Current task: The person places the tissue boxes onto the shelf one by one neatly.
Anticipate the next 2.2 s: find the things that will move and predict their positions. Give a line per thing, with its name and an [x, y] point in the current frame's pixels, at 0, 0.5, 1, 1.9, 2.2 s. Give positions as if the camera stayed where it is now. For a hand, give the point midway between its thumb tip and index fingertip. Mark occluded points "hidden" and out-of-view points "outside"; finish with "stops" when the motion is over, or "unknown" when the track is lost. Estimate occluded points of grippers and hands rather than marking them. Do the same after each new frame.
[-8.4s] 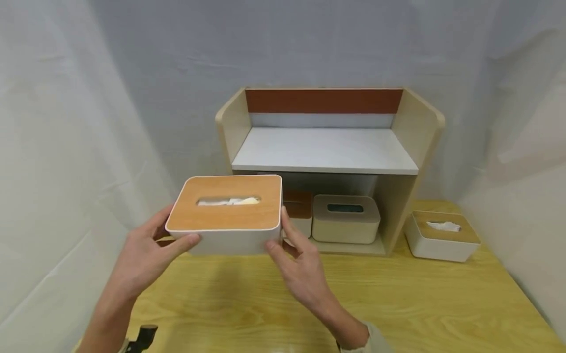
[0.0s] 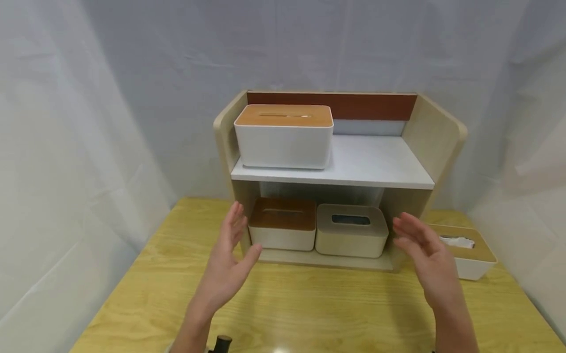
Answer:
left hand: [244, 221] [237, 220] [261, 228] [407, 281] [426, 278]
right hand: [387, 224] [397, 224] [404, 227] [463, 244] [485, 252]

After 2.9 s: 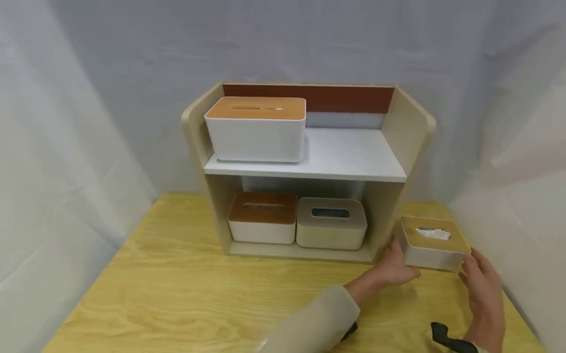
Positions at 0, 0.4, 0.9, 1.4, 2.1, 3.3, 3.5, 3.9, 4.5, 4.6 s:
white tissue box with light bamboo lid: [432, 243] [432, 243] [433, 243] [434, 246] [443, 250] [468, 244] [460, 240] [441, 226] [401, 199] hidden
left hand: [396, 251] [394, 247] [400, 253] [402, 256] [411, 264] [420, 273] [412, 270] [385, 255] [339, 222] unknown
right hand: [457, 245] [447, 245] [441, 245] [440, 248] [452, 253] [484, 248] [476, 244] [461, 234] [420, 218] unknown

